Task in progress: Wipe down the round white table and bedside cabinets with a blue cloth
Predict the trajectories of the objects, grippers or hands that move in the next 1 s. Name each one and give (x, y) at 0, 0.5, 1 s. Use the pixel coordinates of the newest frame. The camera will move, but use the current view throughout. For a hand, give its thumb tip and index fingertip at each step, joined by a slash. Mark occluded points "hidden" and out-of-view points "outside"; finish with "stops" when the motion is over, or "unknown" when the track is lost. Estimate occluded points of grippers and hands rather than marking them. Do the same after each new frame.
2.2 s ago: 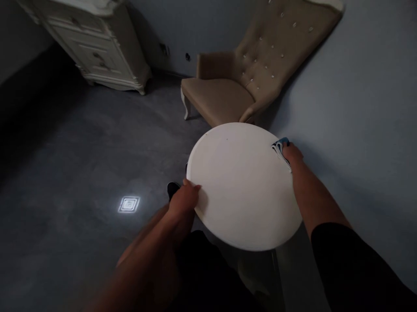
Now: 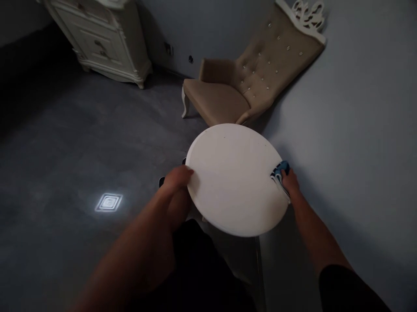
blue cloth: hidden (244, 132) (195, 159)

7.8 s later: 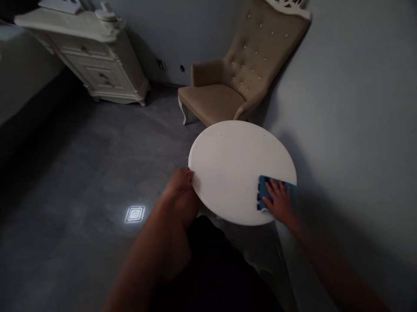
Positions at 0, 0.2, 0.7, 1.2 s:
blue cloth: (274, 193) (285, 169) (243, 132) (204, 151)
right hand: (264, 195)/(263, 180) (277, 166)/(283, 159) (229, 127)/(236, 121) (185, 156)/(187, 145)

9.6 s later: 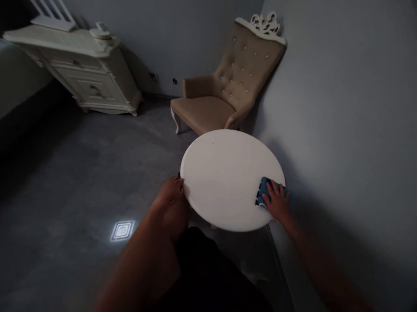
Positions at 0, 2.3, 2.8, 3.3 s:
blue cloth: (270, 193) (273, 172) (241, 138) (193, 155)
right hand: (263, 194)/(265, 183) (266, 171)/(269, 162) (231, 133)/(237, 129) (177, 158)/(179, 150)

